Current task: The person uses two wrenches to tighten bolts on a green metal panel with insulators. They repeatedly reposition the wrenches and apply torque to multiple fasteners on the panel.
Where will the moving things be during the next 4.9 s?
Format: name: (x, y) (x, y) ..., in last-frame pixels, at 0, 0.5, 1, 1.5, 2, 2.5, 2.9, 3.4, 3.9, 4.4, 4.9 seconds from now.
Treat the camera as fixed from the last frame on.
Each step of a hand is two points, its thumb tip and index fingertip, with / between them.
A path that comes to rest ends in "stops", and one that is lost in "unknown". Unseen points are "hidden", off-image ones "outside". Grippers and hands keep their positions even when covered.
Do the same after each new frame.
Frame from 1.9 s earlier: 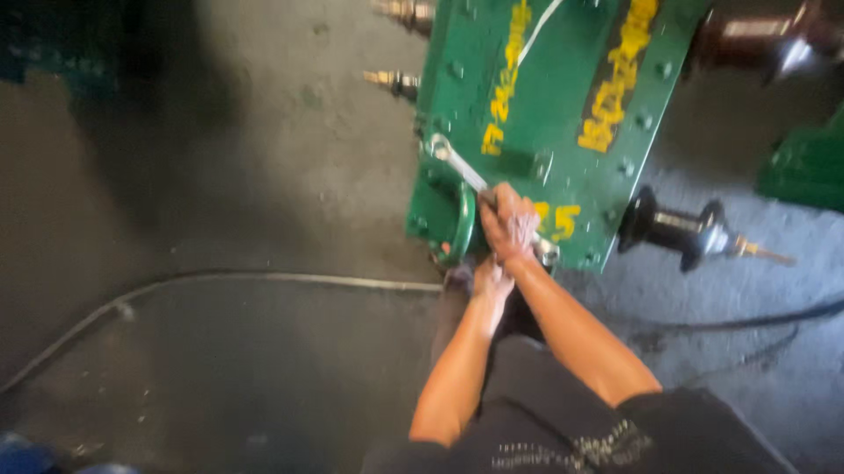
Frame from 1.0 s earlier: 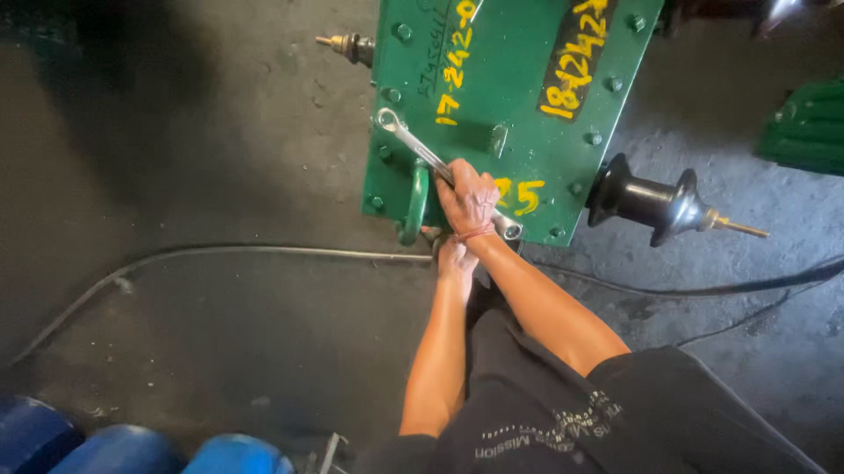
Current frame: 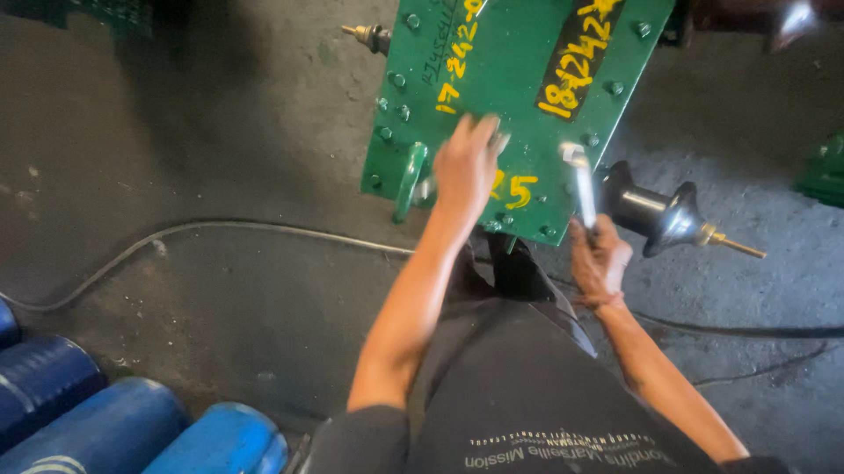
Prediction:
long silver ring wrench: (588, 217) (584, 238) (587, 279) (567, 300) (565, 302) (568, 297) (553, 280) (577, 262) (549, 266) (552, 216) (548, 222)
short silver open-end wrench: (456, 166) (462, 226) (490, 272) (510, 270) (521, 265) (548, 250) (529, 253) (529, 257) (513, 251) (499, 246) (491, 241)
left hand: (496, 143)/(488, 140) (486, 167)/(480, 184) (491, 240)/(501, 237) (507, 239)/(506, 225) (510, 236)/(514, 225) (520, 237)/(518, 222) (506, 216)/(519, 229) (504, 212)/(504, 216) (480, 201)/(492, 204) (476, 202)/(479, 204) (457, 187)/(468, 188)
right hand: (569, 220)/(581, 235) (581, 233)/(586, 247) (578, 272)/(588, 288) (561, 294)/(567, 309) (562, 297)/(567, 311) (566, 291)/(570, 308) (547, 265)/(555, 280) (549, 254)/(572, 269) (535, 250)/(546, 269) (538, 230)/(563, 234) (518, 232)/(543, 240)

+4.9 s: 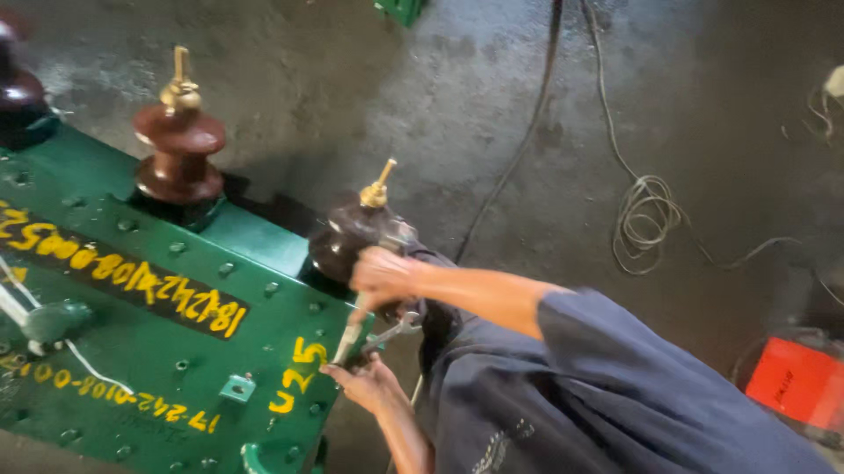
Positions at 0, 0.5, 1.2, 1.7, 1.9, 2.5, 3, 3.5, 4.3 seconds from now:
long silver ring wrench: (365, 298) (345, 290) (408, 319) (385, 267) (368, 255) (400, 278) (362, 254) (353, 233) (412, 277)
short silver open-end wrench: (389, 334) (389, 332) (392, 313) (395, 298) (389, 295) (383, 298) (385, 302) (388, 314) (401, 314)
left hand: (323, 373)/(333, 351) (325, 371)/(337, 348) (342, 348)/(347, 339) (342, 316)/(354, 314) (338, 315)/(351, 310) (334, 308)/(348, 307) (339, 316)/(346, 309) (339, 320)/(351, 309) (375, 310)/(368, 302)
right hand: (367, 332)/(385, 301) (338, 311)/(367, 289) (372, 326)/(403, 305) (364, 284)/(391, 263) (370, 284)/(379, 269) (382, 276)/(396, 263) (360, 289)/(382, 269) (371, 284)/(391, 256) (399, 286)/(420, 280)

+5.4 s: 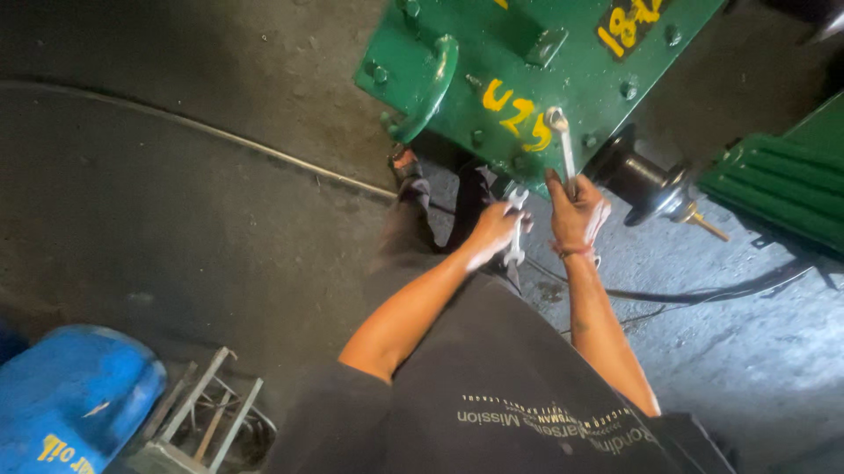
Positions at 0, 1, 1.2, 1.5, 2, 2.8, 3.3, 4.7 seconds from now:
long silver ring wrench: (572, 184) (521, 132) (525, 131) (527, 129) (522, 132) (525, 130) (528, 131) (532, 132)
left hand: (523, 205)/(529, 207) (492, 163)/(497, 170) (491, 164)/(492, 172) (492, 157)/(498, 164) (496, 178)/(492, 175) (493, 175)/(493, 173) (491, 166)/(496, 159) (497, 173)/(499, 173)
right hand: (550, 173)/(568, 202) (506, 112)/(519, 124) (509, 112)/(521, 122) (510, 109)/(522, 124) (506, 113)/(518, 126) (508, 115)/(521, 128) (511, 115)/(523, 128) (516, 112)/(529, 129)

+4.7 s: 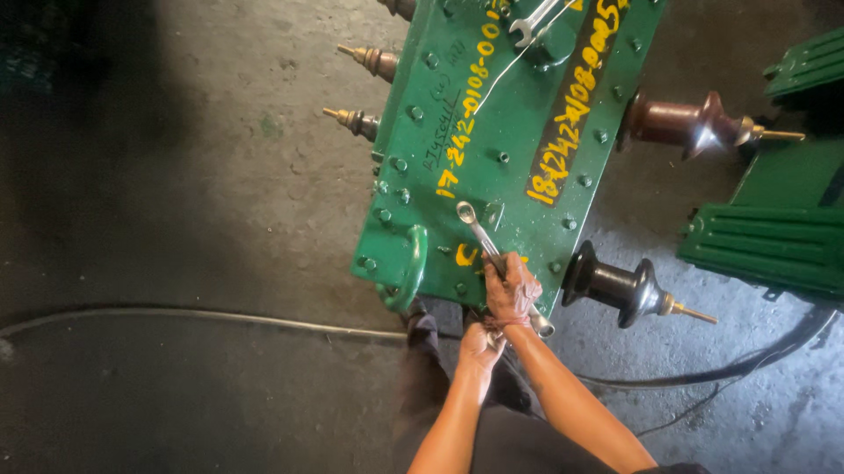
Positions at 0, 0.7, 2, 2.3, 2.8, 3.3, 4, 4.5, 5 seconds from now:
long silver ring wrench: (504, 269) (503, 270) (501, 271) (502, 271) (501, 273) (500, 272) (500, 272) (502, 254) (494, 232)
left hand: (489, 303)/(490, 302) (495, 312)/(492, 296) (494, 313)/(493, 294) (495, 312)/(495, 292) (494, 309)/(501, 296) (490, 307)/(500, 294) (491, 305)/(498, 291) (496, 286)/(499, 281) (487, 266)/(496, 265)
right hand: (485, 256)/(501, 267) (485, 258)/(500, 268) (483, 261)/(499, 271) (483, 261)/(498, 271) (482, 262)/(498, 271) (482, 262)/(498, 271) (481, 261)/(496, 271) (485, 246)/(498, 254) (476, 225)/(494, 238)

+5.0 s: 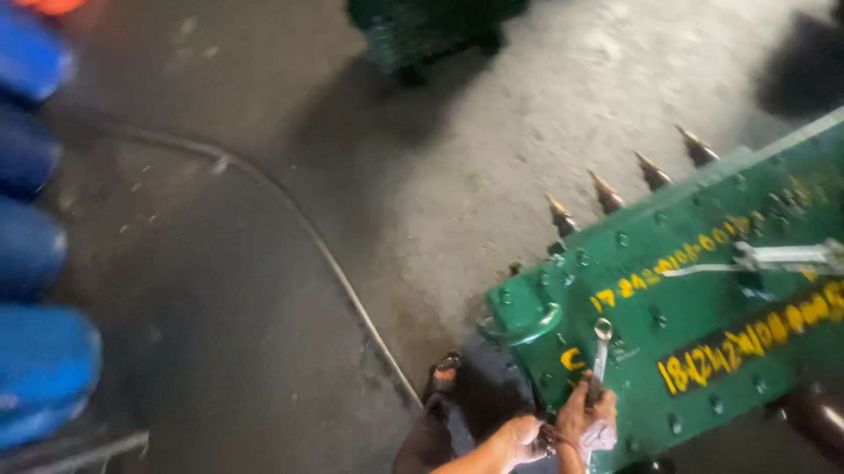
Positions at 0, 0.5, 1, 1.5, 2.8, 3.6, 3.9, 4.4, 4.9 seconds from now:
long silver ring wrench: (595, 388) outside outside outside outside hidden hidden hidden outside
short silver open-end wrench: hidden (541, 442) (481, 412) outside hidden hidden hidden hidden outside
left hand: (559, 413)/(569, 419) (555, 401)/(559, 410) (500, 413)/(485, 442) outside outside unknown
right hand: (585, 369)/(590, 394) (641, 466)/outside outside outside outside unknown

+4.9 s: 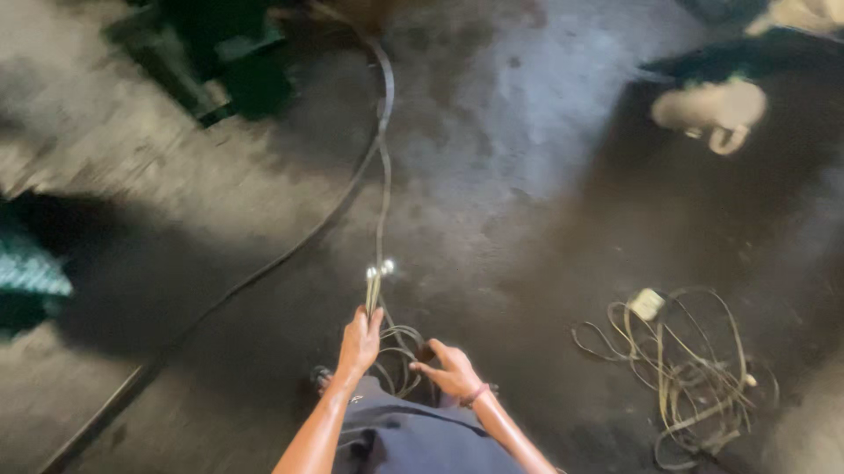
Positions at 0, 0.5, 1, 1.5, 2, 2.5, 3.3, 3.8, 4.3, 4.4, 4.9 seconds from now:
long silver ring wrench: (368, 316) (190, 353) (103, 340) (24, 233) outside outside outside stops
short silver open-end wrench: (376, 298) (179, 351) (45, 400) outside outside outside outside outside outside outside hidden
left hand: (380, 310)/(373, 316) (179, 347)/(205, 341) (37, 391)/(58, 377) outside outside outside outside outside outside outside outside
right hand: (418, 360)/(427, 348) (214, 366)/(232, 368) (108, 347)/(127, 335) (20, 252)/(40, 245) outside outside outside outside outside outside outside

